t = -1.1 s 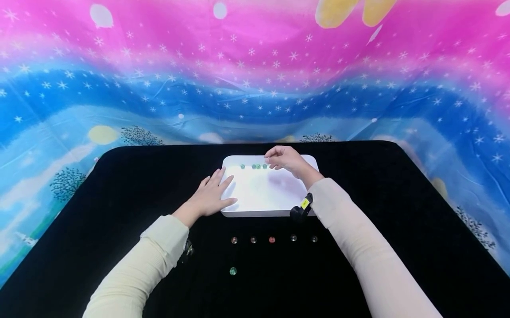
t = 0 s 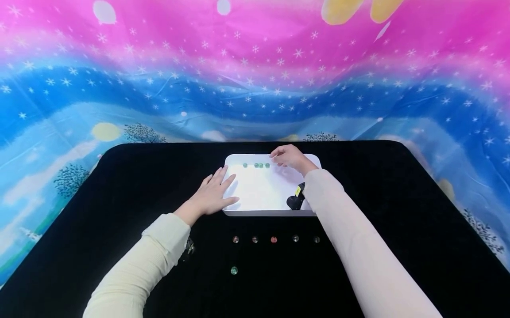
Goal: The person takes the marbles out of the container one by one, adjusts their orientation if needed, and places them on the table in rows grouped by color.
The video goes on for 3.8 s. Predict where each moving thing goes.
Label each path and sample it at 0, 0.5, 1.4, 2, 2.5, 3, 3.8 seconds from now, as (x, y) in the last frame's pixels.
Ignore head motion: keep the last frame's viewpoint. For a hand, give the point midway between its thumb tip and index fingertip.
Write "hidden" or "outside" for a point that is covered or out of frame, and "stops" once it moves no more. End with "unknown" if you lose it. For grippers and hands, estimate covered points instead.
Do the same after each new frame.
right hand: (274, 158) (272, 163) (269, 166) (271, 170) (272, 169) (271, 163) (269, 166)

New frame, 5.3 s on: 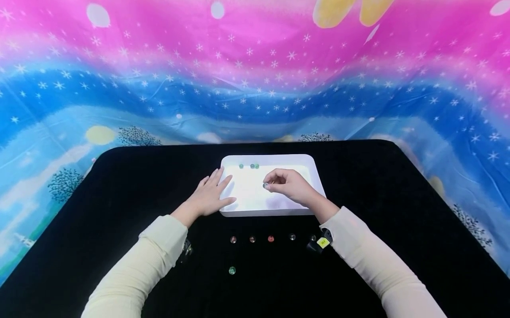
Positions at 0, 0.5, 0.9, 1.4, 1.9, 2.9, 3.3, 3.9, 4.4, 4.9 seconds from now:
green glass marble: (265, 185) (268, 195) (268, 203) (268, 212) (266, 228) (257, 255) (255, 260) (254, 266) stops
right hand: (267, 185) (270, 194) (269, 203) (269, 213) (268, 229) (259, 257) (257, 262) (256, 269) stops

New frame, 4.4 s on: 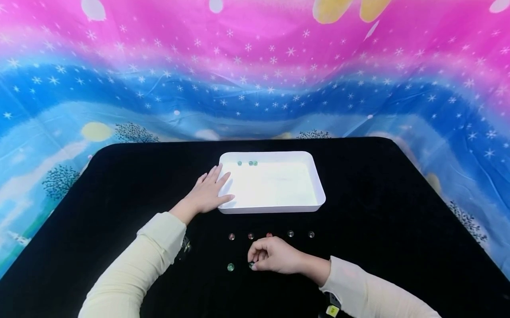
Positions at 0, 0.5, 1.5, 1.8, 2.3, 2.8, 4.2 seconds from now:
right hand: (254, 268) (254, 269) (259, 247) (260, 234) (262, 213) (265, 194) (265, 166)

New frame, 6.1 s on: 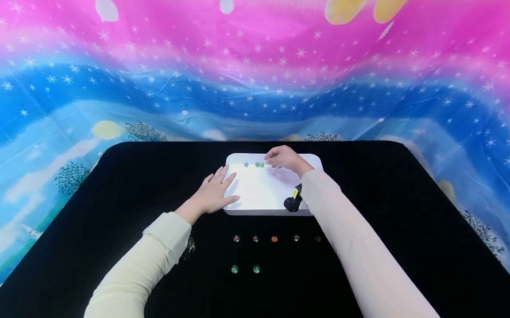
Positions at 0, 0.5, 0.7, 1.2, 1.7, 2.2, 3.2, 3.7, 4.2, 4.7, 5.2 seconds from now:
green glass marble: (262, 164) (262, 164) (262, 164) (262, 164) (262, 164) (265, 165) (265, 161) (264, 164) (266, 171) (271, 185) (275, 203)
right hand: (268, 161) (269, 163) (268, 163) (265, 165) (264, 165) (266, 170) (266, 163) (264, 164) (267, 172) (272, 185) (278, 203)

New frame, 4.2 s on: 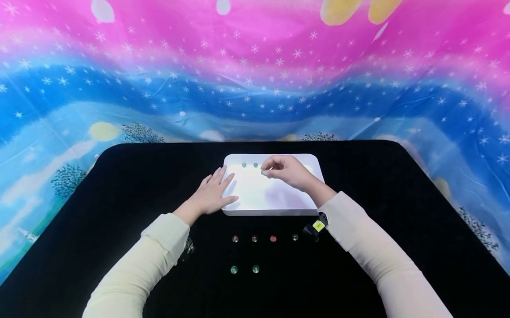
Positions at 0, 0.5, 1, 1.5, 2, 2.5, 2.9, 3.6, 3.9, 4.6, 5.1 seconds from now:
green glass marble: (264, 171) (269, 184) (274, 203) (276, 220) (274, 240) (273, 255) (274, 261) (275, 265) stops
right hand: (265, 172) (270, 185) (276, 203) (278, 222) (276, 243) (276, 258) (276, 263) (276, 268) (276, 269) (276, 265) (277, 244)

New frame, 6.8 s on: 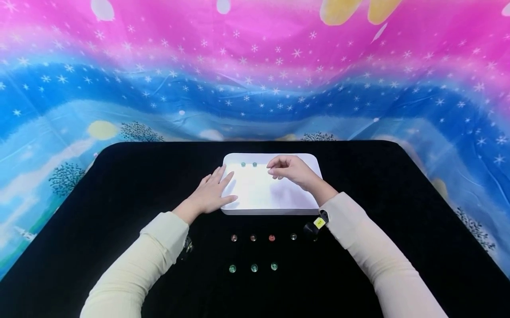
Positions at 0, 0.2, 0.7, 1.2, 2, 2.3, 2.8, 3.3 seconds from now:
right hand: (270, 169) (268, 164) (267, 157) (265, 155) (262, 161) (260, 164) stops

